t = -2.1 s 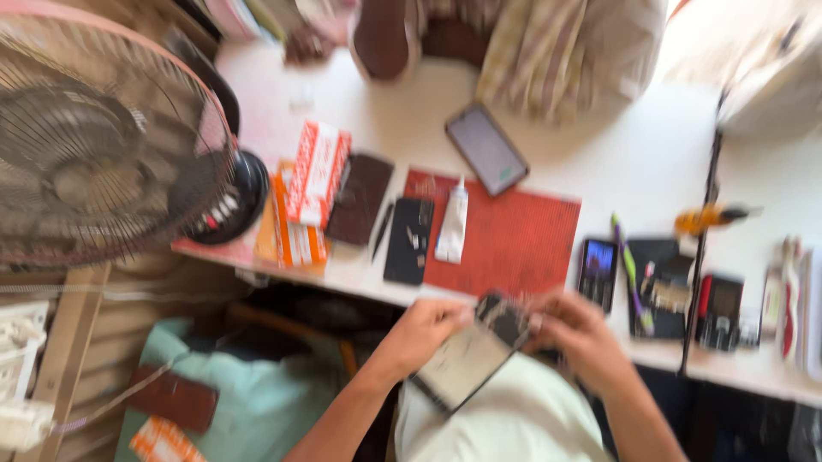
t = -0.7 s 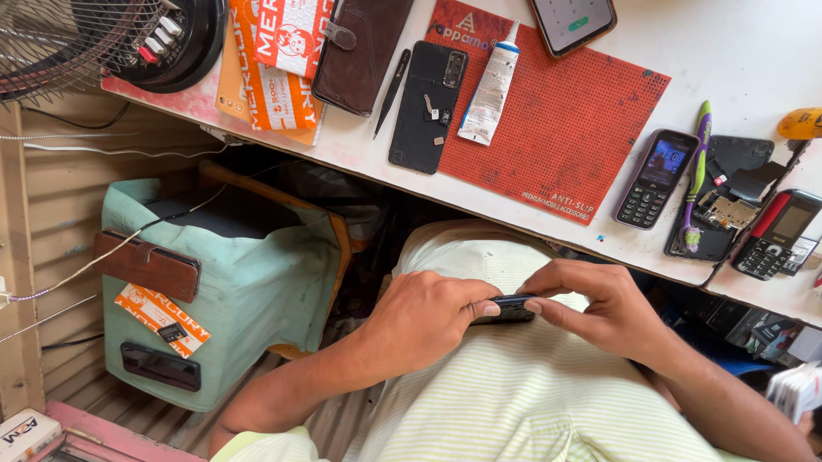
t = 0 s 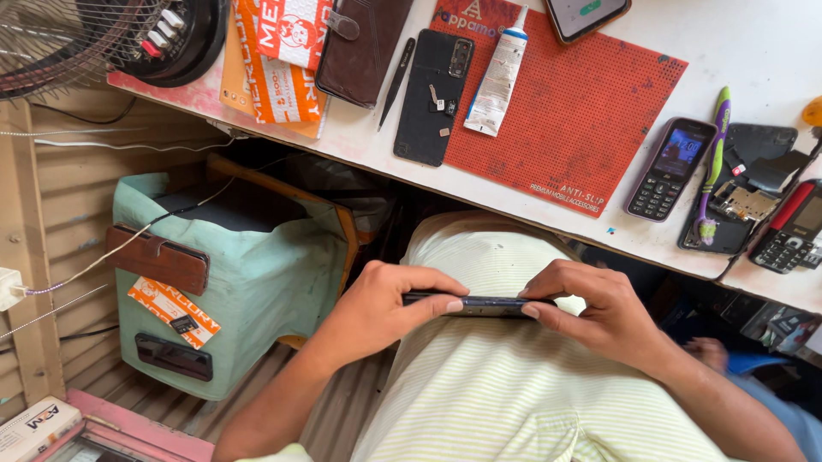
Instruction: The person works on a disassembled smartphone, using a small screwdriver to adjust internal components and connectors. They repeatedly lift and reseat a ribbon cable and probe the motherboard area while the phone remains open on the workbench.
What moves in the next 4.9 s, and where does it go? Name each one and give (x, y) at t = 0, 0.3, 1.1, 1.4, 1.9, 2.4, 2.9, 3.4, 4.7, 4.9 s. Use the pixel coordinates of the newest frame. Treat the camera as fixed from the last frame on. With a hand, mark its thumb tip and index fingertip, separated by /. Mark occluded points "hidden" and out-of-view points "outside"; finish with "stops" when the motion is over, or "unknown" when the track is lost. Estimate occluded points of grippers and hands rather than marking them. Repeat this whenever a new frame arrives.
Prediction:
opened smartphone with exposed internals: (478, 305) (480, 310) (489, 310) (498, 313) (503, 306) (500, 299) (497, 298) (493, 300) (521, 279) (522, 280)
left hand: (458, 305)/(465, 288) (464, 317)/(466, 298) (478, 320)/(479, 298) (488, 317)/(488, 307) (480, 308)/(485, 298) (480, 298)/(483, 289) (479, 296)/(482, 288) (477, 296)/(478, 290) (516, 227)/(531, 202) (515, 229)/(531, 207)
right hand: (530, 313)/(531, 298) (532, 320)/(531, 301) (519, 318)/(518, 303) (516, 321)/(516, 306) (545, 314)/(532, 290) (538, 303)/(528, 284) (517, 297)/(513, 285) (509, 300)/(507, 286) (579, 223)/(567, 206) (581, 223)/(570, 208)

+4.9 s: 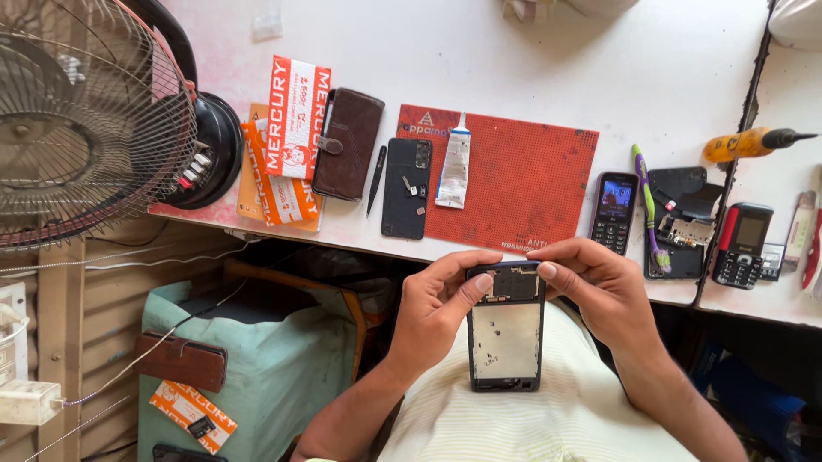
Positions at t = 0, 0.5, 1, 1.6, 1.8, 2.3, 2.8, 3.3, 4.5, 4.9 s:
opened smartphone with exposed internals: (505, 326) (498, 335) (485, 333) (480, 341) (469, 325) (490, 370) (504, 373) (494, 375) (477, 350) (474, 331)
left hand: (486, 280)/(497, 260) (501, 270)/(503, 273) (473, 269)/(475, 274) (480, 279)/(478, 281) (435, 281)/(443, 283) (486, 373)/(484, 359) (477, 384)/(477, 369) (468, 384)/(467, 370) (442, 338)/(442, 335) (439, 315)/(441, 311)
right hand: (546, 269)/(535, 257) (534, 283)/(521, 270) (514, 308)/(498, 294) (497, 324)/(487, 309) (498, 332)/(486, 313) (515, 371)/(500, 353) (556, 381)/(544, 356) (584, 374)/(576, 353) (551, 366)/(545, 333) (544, 350)/(544, 311)

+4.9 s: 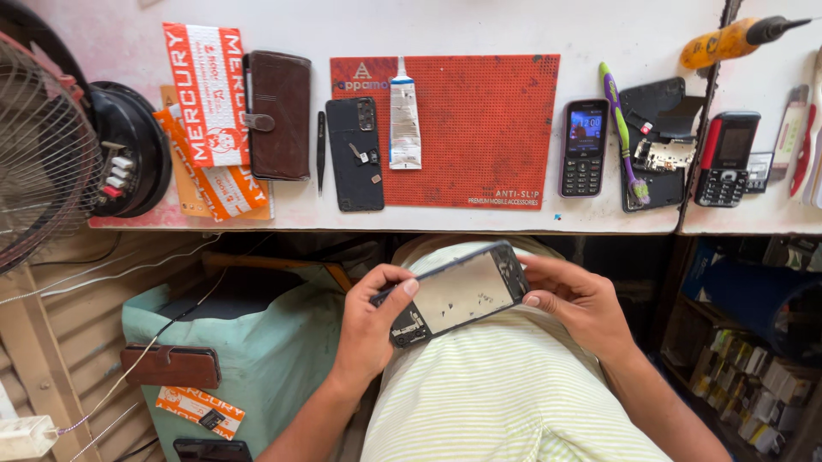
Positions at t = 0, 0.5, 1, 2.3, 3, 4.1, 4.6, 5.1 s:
opened smartphone with exposed internals: (452, 295) (448, 264) (450, 252) (480, 229) (460, 196) (478, 159) (477, 146) (483, 171)
left hand: (412, 286)/(414, 282) (415, 234)/(431, 230) (420, 218)/(438, 215) (456, 265)/(452, 238) (379, 154)/(398, 125) (471, 87)/(472, 81) (456, 133)/(456, 107) (467, 161)/(467, 130)
right hand: (526, 301)/(522, 261) (503, 276)/(503, 263) (490, 268)/(490, 262) (534, 224)/(548, 220) (472, 247)/(465, 237) (488, 139)/(488, 123) (487, 135)/(491, 114) (500, 146)/(513, 106)

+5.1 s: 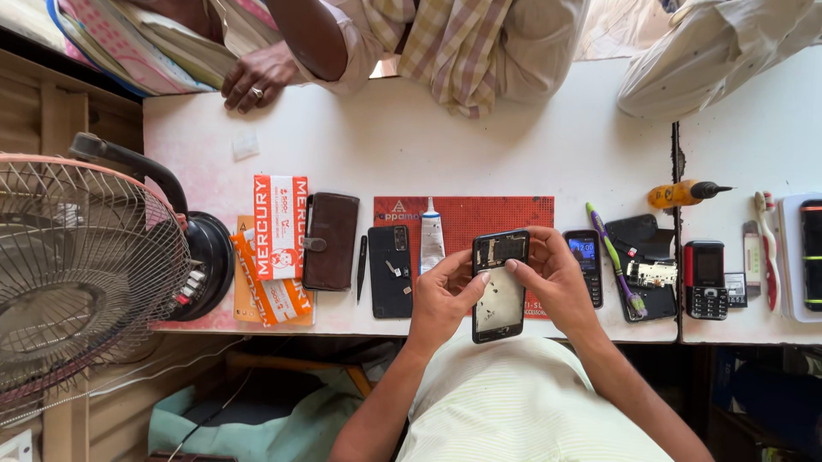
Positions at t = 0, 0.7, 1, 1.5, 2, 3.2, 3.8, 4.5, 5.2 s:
opened smartphone with exposed internals: (500, 286) (497, 285) (498, 287) (496, 280) (493, 262) stops
left hand: (485, 277)/(484, 252) (485, 272)/(481, 248) (488, 281)/(485, 258) (485, 274)/(479, 250) (483, 250)/(472, 231) (463, 264)/(459, 252) (481, 280)/(487, 277) (481, 303)/(486, 307) (505, 305)/(506, 306)
right hand: (512, 264)/(520, 233) (506, 276)/(517, 236) (504, 282)/(518, 243) (503, 275)/(516, 235) (505, 269)/(517, 231) (488, 260)/(492, 254) (492, 282)/(493, 273) (504, 312)/(502, 301) (514, 311)/(520, 304)

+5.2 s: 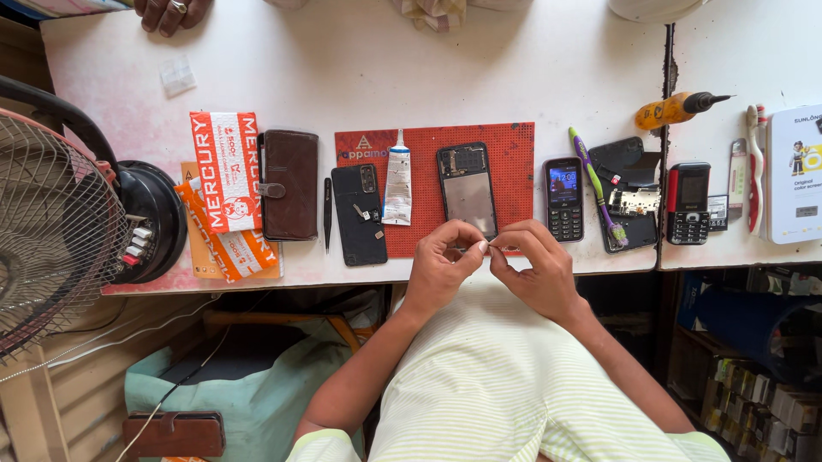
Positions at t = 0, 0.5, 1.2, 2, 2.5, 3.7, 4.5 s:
left hand: (483, 244)/(484, 244) (484, 255)/(483, 255) (458, 247)/(462, 252) (486, 268)/(490, 263) (476, 286)/(475, 286) (557, 270)/(560, 265) (568, 281)/(569, 276)
right hand: (492, 249)/(499, 242) (496, 260)/(500, 250) (525, 255)/(525, 252) (495, 270)/(497, 258) (487, 289)/(490, 280) outside outside

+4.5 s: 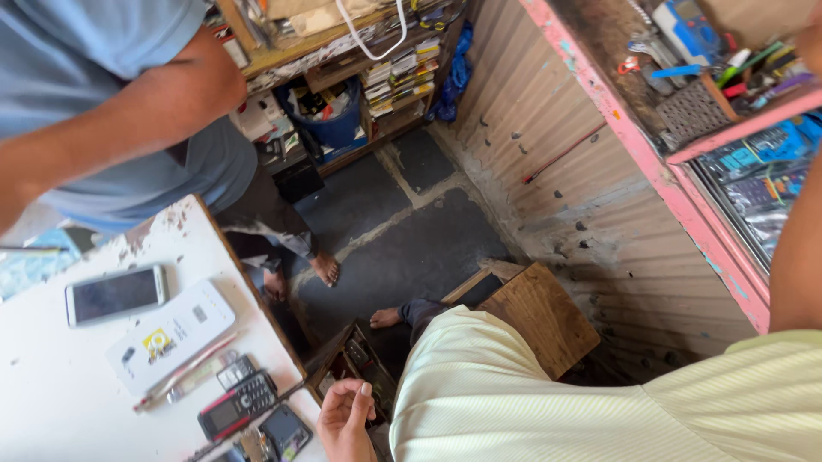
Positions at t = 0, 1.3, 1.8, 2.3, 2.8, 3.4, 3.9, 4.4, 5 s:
left hand: (367, 384)/(362, 383) outside outside outside outside outside outside outside outside
right hand: (733, 39)/(757, 10) outside outside outside outside outside outside outside outside

